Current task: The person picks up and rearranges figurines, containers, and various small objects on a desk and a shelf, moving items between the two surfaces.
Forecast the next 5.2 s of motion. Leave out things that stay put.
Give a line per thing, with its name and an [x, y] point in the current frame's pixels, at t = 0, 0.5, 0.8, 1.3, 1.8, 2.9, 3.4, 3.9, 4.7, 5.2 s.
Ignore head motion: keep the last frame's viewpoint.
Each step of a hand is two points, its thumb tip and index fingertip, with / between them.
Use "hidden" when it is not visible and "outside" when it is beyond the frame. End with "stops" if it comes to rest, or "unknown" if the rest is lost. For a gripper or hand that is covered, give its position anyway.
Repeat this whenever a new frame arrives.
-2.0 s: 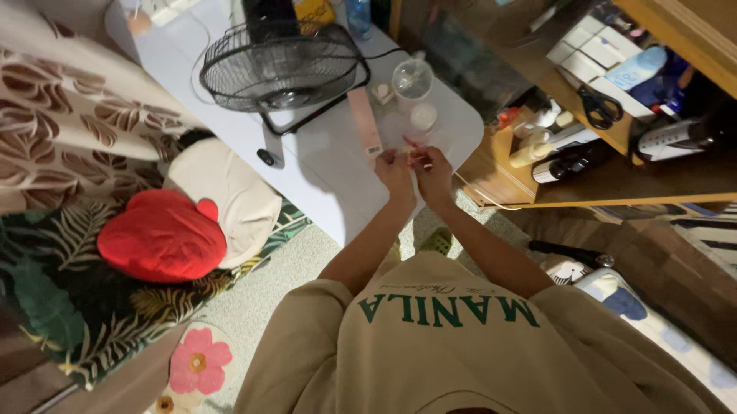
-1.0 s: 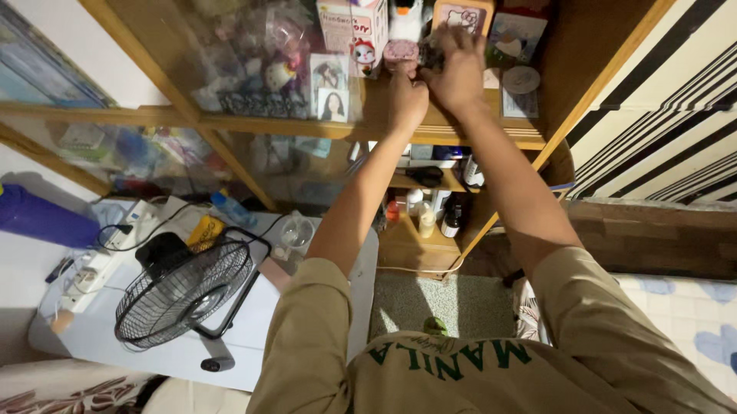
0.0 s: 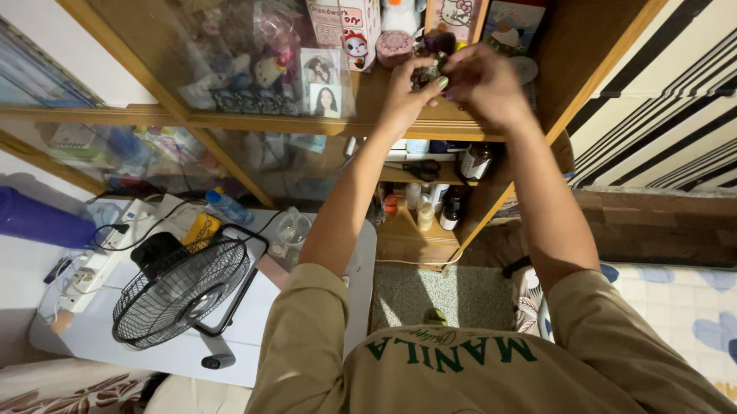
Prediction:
small round green-brown figurine: [425, 77] [413, 79] [413, 81] [419, 95] [346, 214] hidden hidden hidden [274, 308] [274, 308]
bunch of purple, yellow and green figurines: [443, 48] [437, 57] [445, 64] [464, 69] [364, 192] [269, 326] [262, 315] [273, 319] [277, 295] [277, 295]
left hand: [443, 82]/[430, 59] [429, 90]/[416, 68] [429, 91]/[421, 70] [447, 98]/[439, 86] [368, 206]/[351, 197] [285, 333]/[266, 328] [281, 330]/[263, 323] [284, 323]/[264, 319] [314, 235]/[300, 222] [406, 112]/[390, 85]
right hand: [451, 88]/[458, 62] [432, 72]/[436, 41] [447, 56]/[446, 41] [472, 53]/[470, 38] [366, 165]/[356, 153] [288, 329]/[272, 325] [286, 323]/[277, 315] [288, 308]/[290, 303] [326, 221]/[324, 222] [425, 89]/[426, 87]

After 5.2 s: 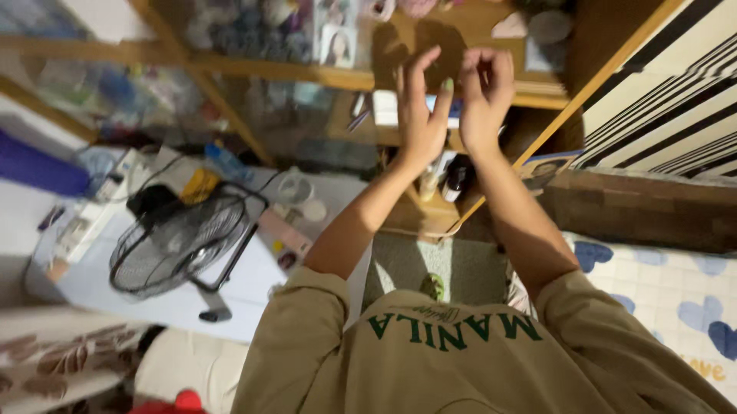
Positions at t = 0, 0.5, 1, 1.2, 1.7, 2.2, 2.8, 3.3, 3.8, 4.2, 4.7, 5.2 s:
round pink container: [417, 5] outside outside [428, 2] [435, 29] [352, 121] [256, 291] [258, 280] [256, 263] [253, 277] stops
photo card with round white disc: [549, 28] [549, 28] [549, 28] [549, 28] [549, 28] [549, 28] [549, 28] [549, 28] [549, 28] [549, 28] [549, 28] [528, 37]
left hand: [446, 87]/[433, 54] [433, 6]/outside [440, 9]/outside [444, 14]/outside [449, 47]/[426, 8] [374, 134]/[351, 102] [273, 287]/[251, 283] [275, 280]/[258, 269] [275, 262]/[262, 253] [295, 202]/[283, 189] [436, 94]/[443, 65] [470, 23]/[479, 6]
right hand: [469, 62]/[471, 60] outside [443, 14]/outside [445, 18]/outside [450, 21]/[462, 8] [375, 100]/[373, 97] [276, 271]/[282, 270] [293, 280]/[283, 276] [283, 271]/[271, 262] [300, 202]/[295, 185] [471, 75]/[482, 61] [486, 47]/[487, 31]

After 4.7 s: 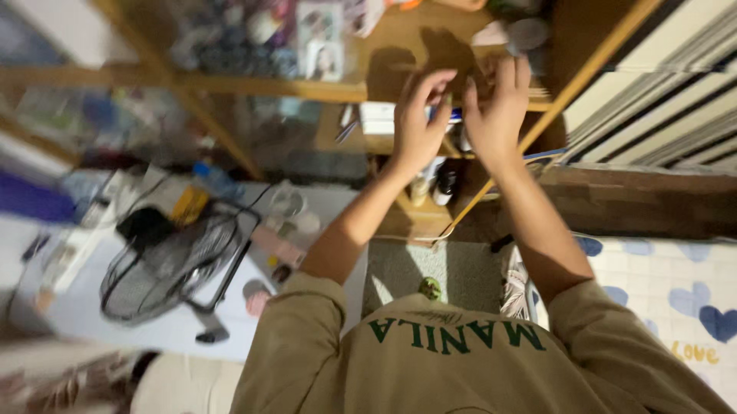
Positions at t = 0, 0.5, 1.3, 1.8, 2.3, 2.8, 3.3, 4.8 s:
small pale pink card: [489, 34] [485, 27] [479, 17] [449, 22] hidden hidden hidden hidden
photo card with round white disc: [527, 34] [513, 46] [495, 60] [493, 75] [467, 40] [431, 36] [433, 33] [425, 31]
purple portrait photo card: hidden hidden hidden hidden hidden [484, 78] [488, 64] [438, 47]
left hand: [442, 105]/[447, 76] [466, 33]/[473, 15] [477, 28]/[472, 31] [442, 31]/[449, 13] [462, 16]/[467, 25] [435, 39]/[437, 33] [438, 38]/[440, 31] [434, 38]/[432, 34]
right hand: [477, 84]/[488, 70] [484, 55]/[484, 39] [503, 55]/[501, 41] [483, 109]/[482, 53] [472, 56]/[479, 8] [472, 79]/[514, 31] [475, 61]/[501, 46] [461, 78]/[464, 66]

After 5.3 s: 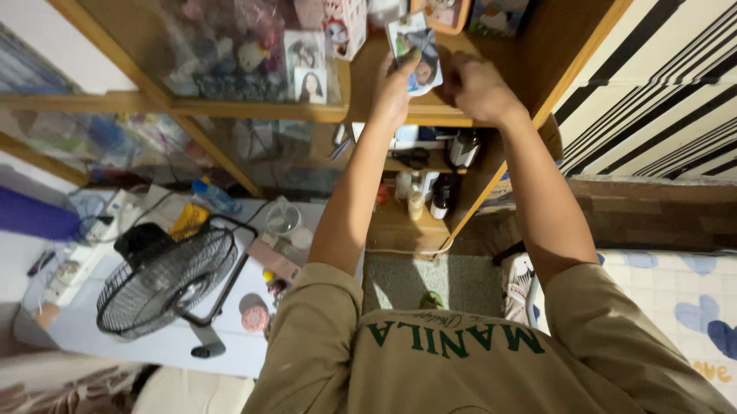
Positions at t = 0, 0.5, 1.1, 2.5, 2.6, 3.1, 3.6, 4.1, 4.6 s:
photo card with round white disc: [410, 44] [349, 162] [338, 214] [338, 210] [338, 209] hidden hidden hidden hidden
purple portrait photo card: [423, 64] [360, 174] [346, 213] [344, 208] [344, 207] hidden hidden hidden hidden
orange Hello Kitty box: [440, 12] [440, 12] [440, 12] [440, 12] [440, 12] [440, 12] [440, 12] outside outside
left hand: [417, 54]/[415, 48] [341, 177]/[337, 166] [334, 221]/[329, 218] [349, 232]/[338, 221] [349, 227]/[338, 216] [361, 184]/[352, 172] [448, 61]/[444, 39] [441, 13]/outside [436, 6]/outside
right hand: [451, 87]/[450, 70] [363, 166]/[356, 166] [341, 205]/[342, 202] [342, 218]/[332, 216] [344, 215]/[334, 211] [352, 168]/[348, 166] [454, 40]/[455, 31] outside outside

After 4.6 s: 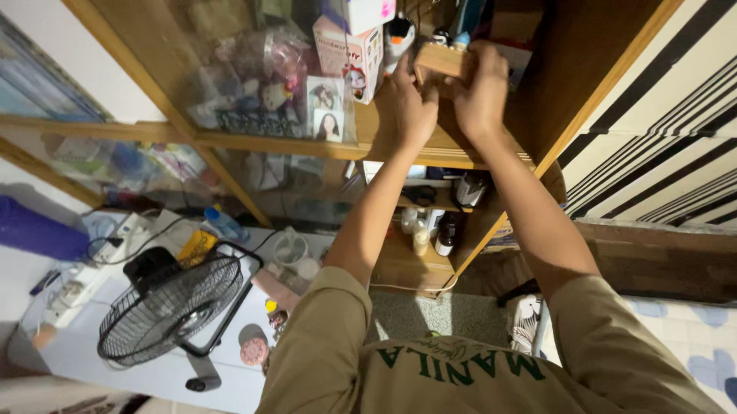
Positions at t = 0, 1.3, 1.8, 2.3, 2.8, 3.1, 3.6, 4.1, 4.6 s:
orange Hello Kitty box: [443, 63] [269, 367] [288, 380] [264, 388] stops
black desk fan: [170, 308] [170, 308] [170, 308] [170, 308] [170, 308] [170, 308] [170, 308] [170, 316] [198, 314]
left hand: [431, 89]/[405, 57] [264, 393]/[236, 382] [285, 404]/[265, 394] [267, 401]/[239, 400] [196, 412]/[174, 406] outside/[126, 407] [80, 407]/[74, 398] [46, 347]/[26, 337] [96, 316]/[87, 300]
right hand: [452, 82]/[472, 47] [278, 380]/[264, 344] [295, 391]/[283, 367] [283, 379]/[264, 359] [188, 408]/[178, 396] outside/[131, 405] [77, 397]/[76, 386] [41, 339]/[26, 325] [101, 296]/[102, 284]

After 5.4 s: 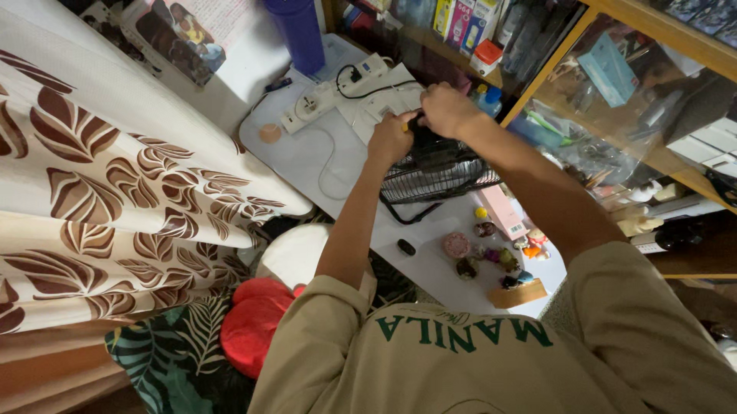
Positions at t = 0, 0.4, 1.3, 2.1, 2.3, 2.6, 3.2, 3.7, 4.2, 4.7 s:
black desk fan: [435, 173] [430, 170] [431, 174] [417, 171] [399, 164] [374, 149] [351, 138] [361, 130] stops
left hand: [408, 132]/[417, 111] [400, 133]/[411, 112] [366, 189]/[371, 183] [371, 192]/[364, 192] [357, 186]/[353, 187] [336, 169]/[330, 170] [318, 158]/[314, 162] [339, 182]/[345, 183] [446, 191]/[451, 191] [660, 239]/[668, 233]
right hand: [422, 125]/[429, 105] [424, 131]/[425, 102] [483, 127]/[476, 131] [476, 138]/[460, 143] [457, 137]/[442, 140] [441, 128]/[422, 130] [417, 124]/[404, 124] [428, 150]/[412, 155] [509, 192]/[493, 190] outside

